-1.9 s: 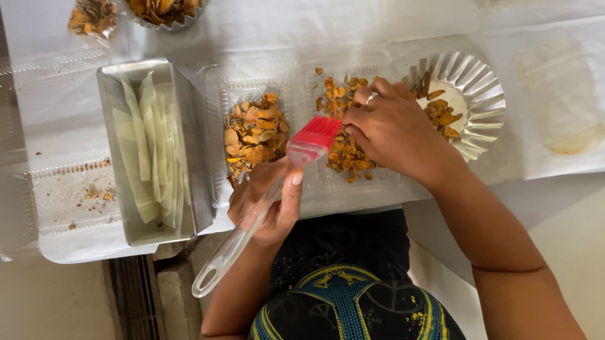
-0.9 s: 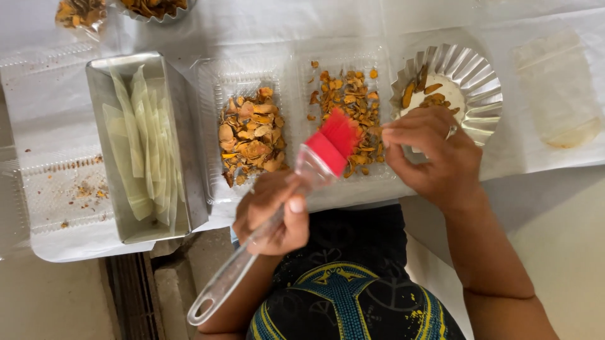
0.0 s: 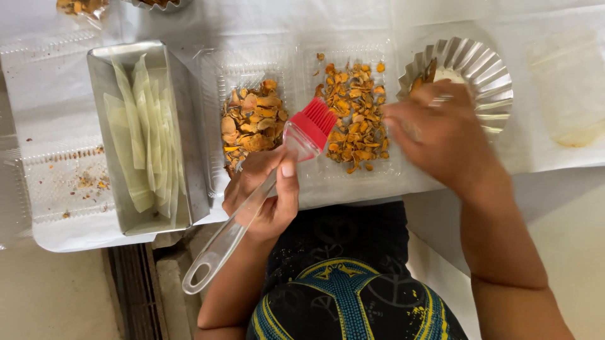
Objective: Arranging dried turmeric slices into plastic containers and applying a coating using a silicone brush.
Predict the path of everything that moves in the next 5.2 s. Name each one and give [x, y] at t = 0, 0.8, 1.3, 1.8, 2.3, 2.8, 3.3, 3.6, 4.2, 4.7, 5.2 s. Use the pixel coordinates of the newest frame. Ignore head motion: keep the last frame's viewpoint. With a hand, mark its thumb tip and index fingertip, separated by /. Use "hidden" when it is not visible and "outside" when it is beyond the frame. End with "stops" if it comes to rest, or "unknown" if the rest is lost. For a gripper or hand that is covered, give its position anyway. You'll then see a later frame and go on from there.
red silicone brush with clear handle: [264, 191] [265, 196] [313, 210] [283, 190] [281, 195] [291, 206] [306, 220] [305, 206] [284, 200] [318, 210] [283, 208]
dried turmeric slice: hidden hidden [366, 116] [438, 99] hidden hidden hidden hidden hidden hidden hidden
dried turmeric slice: hidden hidden hidden hidden hidden [358, 125] [368, 113] [390, 104] hidden hidden hidden
dried turmeric slice: hidden hidden hidden hidden hidden hidden hidden hidden hidden [377, 132] [436, 97]
left hand: [288, 164]/[282, 154] [290, 168]/[286, 160] [324, 186]/[323, 180] [302, 160]/[300, 159] [304, 168]/[298, 159] [315, 177]/[309, 165] [331, 186]/[332, 176] [324, 175]/[324, 172] [304, 175]/[303, 163] [336, 189]/[334, 181] [305, 183]/[306, 169]
right hand: [391, 118]/[389, 111] [349, 130]/[355, 121] [367, 125]/[358, 129] [441, 105]/[447, 105] [360, 134]/[360, 126] [362, 124]/[362, 127] [376, 111]/[371, 111] [401, 102]/[402, 100] [368, 170]/[387, 161] [374, 141]/[382, 142] [436, 111]/[441, 116]

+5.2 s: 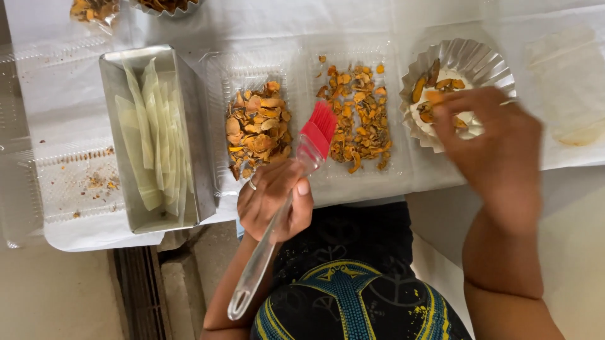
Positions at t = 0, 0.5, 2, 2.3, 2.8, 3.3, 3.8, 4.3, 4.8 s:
red silicone brush with clear handle: [284, 206] [287, 208] [296, 196] [277, 190] [274, 196] [276, 196] [292, 204] [286, 195] [277, 196]
dried turmeric slice: hidden hidden [401, 107] [430, 109] hidden hidden hidden hidden hidden
dried turmeric slice: hidden hidden hidden hidden hidden hidden [354, 113] [392, 105] hidden
left hand: [306, 181]/[306, 168] [308, 182]/[308, 167] [315, 173]/[317, 165] [295, 166]/[291, 157] [293, 171]/[293, 159] [295, 173]/[296, 161] [308, 183]/[309, 168] [301, 171]/[301, 160] [293, 174]/[292, 161]
right hand: [434, 111]/[440, 116] [345, 164]/[361, 157] [403, 106]/[407, 101] [446, 105]/[452, 116] [353, 115]/[349, 111] [346, 133]/[350, 128] [362, 123]/[356, 117] [400, 116]/[403, 113] [383, 112]/[383, 102]

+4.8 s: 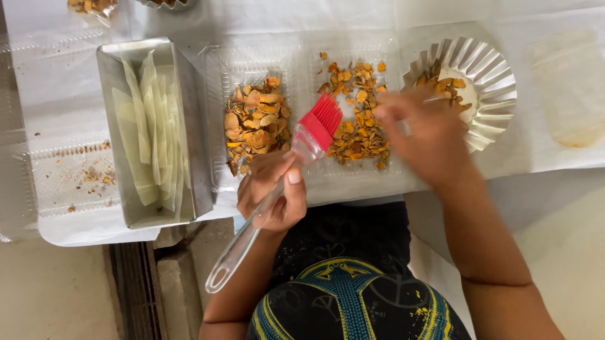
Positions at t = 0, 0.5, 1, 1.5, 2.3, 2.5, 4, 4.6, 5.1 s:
red silicone brush with clear handle: [277, 191] [272, 194] [280, 201] [290, 195] [269, 192] [272, 194] [274, 191] [314, 215] [287, 202]
dried turmeric slice: hidden [353, 126] [369, 122] [385, 118] hidden hidden hidden hidden hidden
dried turmeric slice: hidden hidden hidden hidden hidden hidden hidden [363, 105] [470, 83]
left hand: [294, 169]/[293, 156] [288, 174]/[291, 161] [300, 181]/[306, 167] [312, 166]/[315, 164] [291, 168]/[285, 158] [293, 167]/[294, 157] [294, 166]/[290, 155] [336, 186]/[338, 174] [310, 175]/[311, 166]
right hand: [385, 109]/[385, 99] [366, 131]/[353, 120] [382, 125]/[375, 127] [402, 119]/[397, 119] [351, 132]/[351, 124] [353, 134]/[358, 129] [358, 127]/[356, 122] [368, 110]/[365, 103] [465, 87]/[479, 86]

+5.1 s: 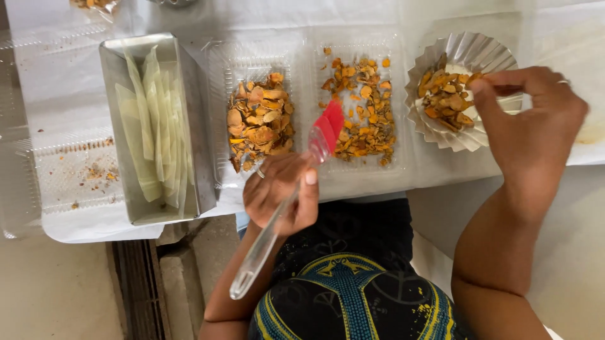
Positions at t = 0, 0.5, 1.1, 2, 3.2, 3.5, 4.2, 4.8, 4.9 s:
red silicone brush with clear handle: [289, 198] [273, 197] [281, 198] [278, 199] [288, 193] [276, 196] [279, 198] stops
left hand: [312, 172]/[313, 162] [293, 171]/[295, 157] [300, 172]/[304, 160] [296, 177]/[299, 162] [306, 171]/[306, 160] [293, 174]/[292, 163] [297, 175]/[297, 166] stops
right hand: [468, 83]/[482, 81] [340, 139]/[345, 136] [349, 133]/[354, 131] [352, 129]/[348, 115] [415, 95]/[422, 81] [360, 103]/[368, 95] [369, 101]/[358, 88] [353, 97]/[362, 101] [355, 98]/[357, 101]

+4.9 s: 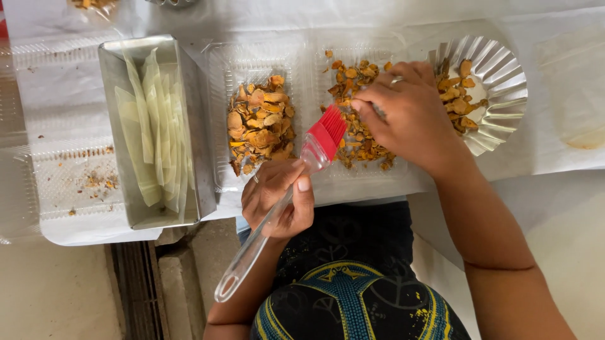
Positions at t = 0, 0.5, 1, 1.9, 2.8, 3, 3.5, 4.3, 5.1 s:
red silicone brush with clear handle: [285, 200] [319, 197] [292, 198] [310, 205] [285, 197] [281, 199] [279, 198] [320, 204] [284, 197]
dried turmeric slice: [346, 102] [370, 106] hidden hidden hidden hidden hidden hidden hidden
left hand: [302, 178]/[301, 166] [336, 174]/[334, 161] [312, 171]/[310, 159] [334, 176]/[334, 168] [306, 170]/[306, 162] [299, 170]/[299, 161] [300, 170]/[299, 161] [337, 176]/[337, 168] [305, 169]/[306, 157]
right hand: [358, 101]/[360, 103] [373, 111]/[366, 119] [440, 100]/[436, 93] [374, 119]/[377, 103] [405, 95]/[410, 85] [366, 74]/[368, 68] [354, 98]/[356, 97] [424, 91]/[432, 84] [349, 119]/[351, 117]

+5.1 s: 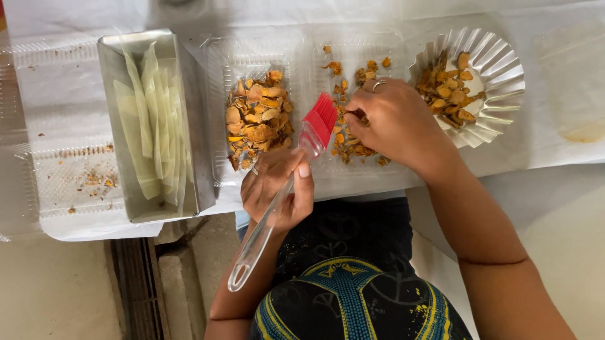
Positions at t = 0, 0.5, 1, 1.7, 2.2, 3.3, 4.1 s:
red silicone brush with clear handle: [283, 191] [304, 203] [289, 192] [278, 194] [290, 192] [282, 189] [286, 194]
left hand: [303, 164]/[304, 151] [330, 170]/[332, 160] [309, 166]/[308, 158] [297, 167]/[295, 158] [309, 170]/[307, 159] [304, 162]/[303, 152] [308, 164]/[310, 156]
right hand: [347, 115]/[350, 113] [382, 100]/[375, 90] [470, 77]/[471, 73] [367, 97]/[367, 85] [368, 107]/[362, 83] [425, 102]/[432, 87] [365, 120]/[360, 115]

